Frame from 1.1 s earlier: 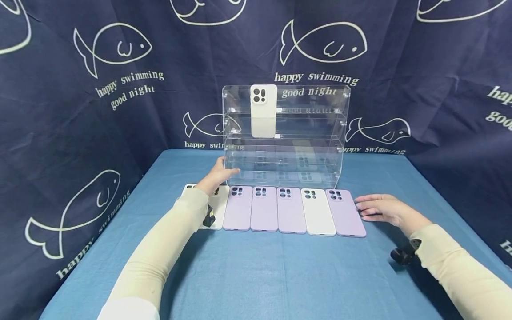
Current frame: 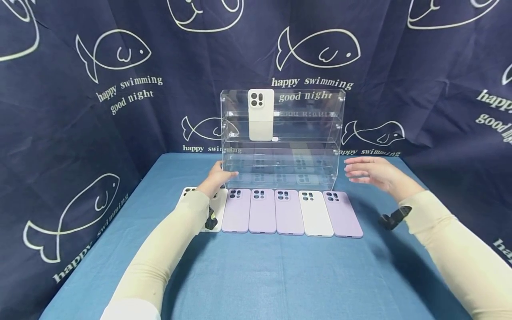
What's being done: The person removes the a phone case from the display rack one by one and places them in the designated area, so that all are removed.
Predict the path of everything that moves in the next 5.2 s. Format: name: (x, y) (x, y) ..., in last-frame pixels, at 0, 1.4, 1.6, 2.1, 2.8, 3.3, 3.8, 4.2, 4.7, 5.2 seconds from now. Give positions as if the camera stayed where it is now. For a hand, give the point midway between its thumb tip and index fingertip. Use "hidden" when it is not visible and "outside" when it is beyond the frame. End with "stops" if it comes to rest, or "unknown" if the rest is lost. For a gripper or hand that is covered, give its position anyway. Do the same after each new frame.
white phone case: (261, 115) (261, 115) (261, 115) (261, 115) (261, 115) (261, 115) (261, 115) (262, 113) (269, 103) (278, 89)
right hand: (353, 165) (322, 122) (316, 120) (307, 109) (287, 103) (278, 104) (276, 110) (277, 107) (285, 98) (293, 83)

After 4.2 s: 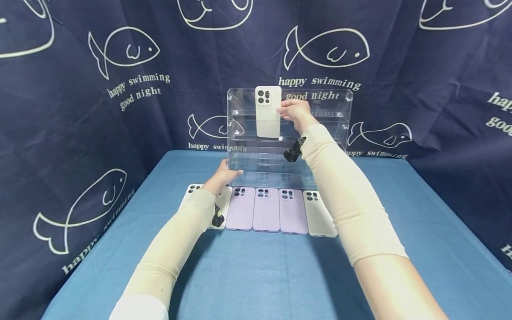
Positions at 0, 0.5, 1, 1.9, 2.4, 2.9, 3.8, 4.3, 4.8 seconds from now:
white phone case: (268, 112) (276, 102) (285, 88) (309, 109) (321, 130) (339, 155) (366, 192) (377, 208) hidden
right hand: (283, 107) (292, 98) (300, 83) (326, 101) (341, 122) (357, 148) (382, 185) (389, 202) unknown

